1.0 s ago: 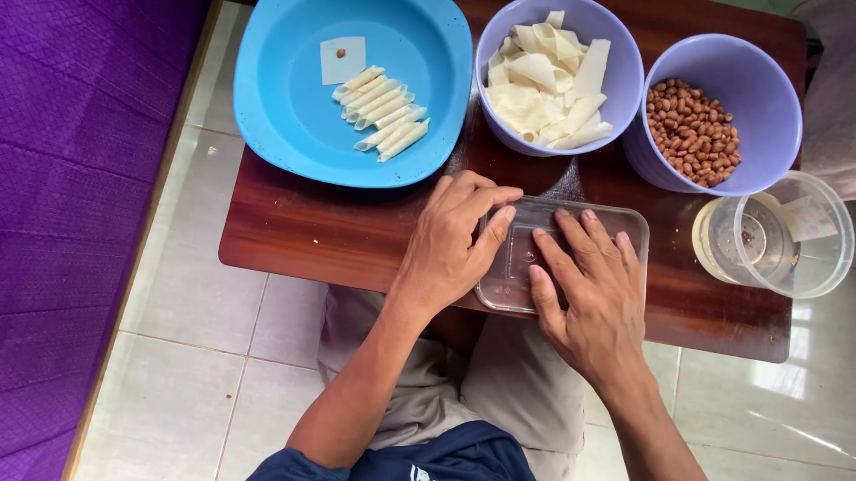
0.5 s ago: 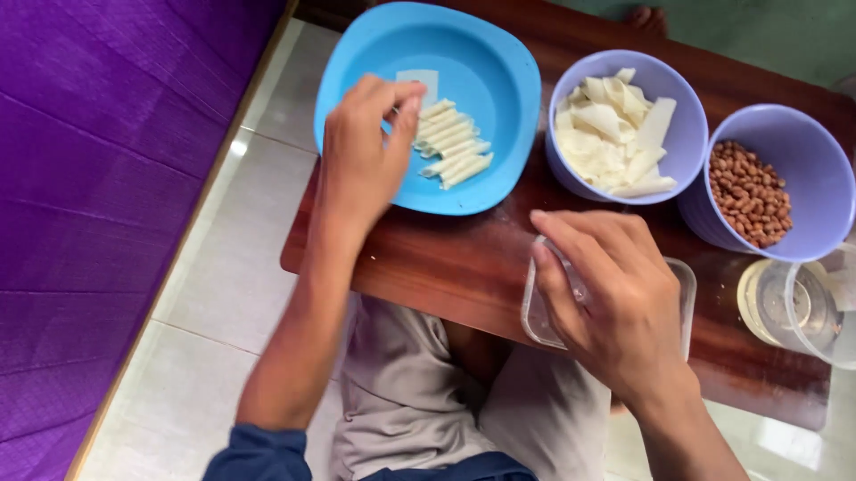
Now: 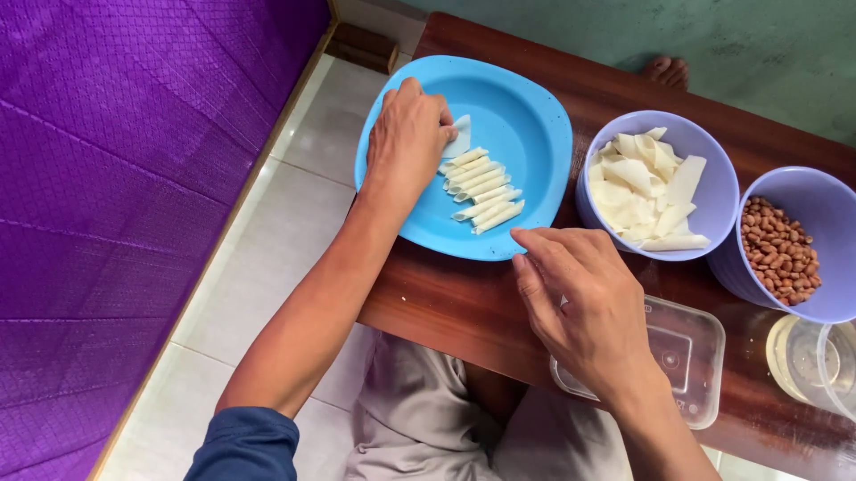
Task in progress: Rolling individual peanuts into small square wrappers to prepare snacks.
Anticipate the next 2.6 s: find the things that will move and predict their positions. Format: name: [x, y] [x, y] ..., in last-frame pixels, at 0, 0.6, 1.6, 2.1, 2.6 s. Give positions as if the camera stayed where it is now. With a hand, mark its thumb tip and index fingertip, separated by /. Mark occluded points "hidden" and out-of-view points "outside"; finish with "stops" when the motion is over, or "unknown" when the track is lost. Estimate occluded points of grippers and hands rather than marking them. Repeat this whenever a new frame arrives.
small white square wrapper with a peanut: [456, 135] [587, 301] [645, 371] stops
left hand: [448, 129]/[440, 132] [574, 302]/[580, 289] [638, 376]/[641, 371] stops
right hand: [520, 265]/[515, 235] [596, 340]/[620, 278] [655, 406]/[661, 392] [655, 393]/[655, 375] [653, 415]/[650, 388]

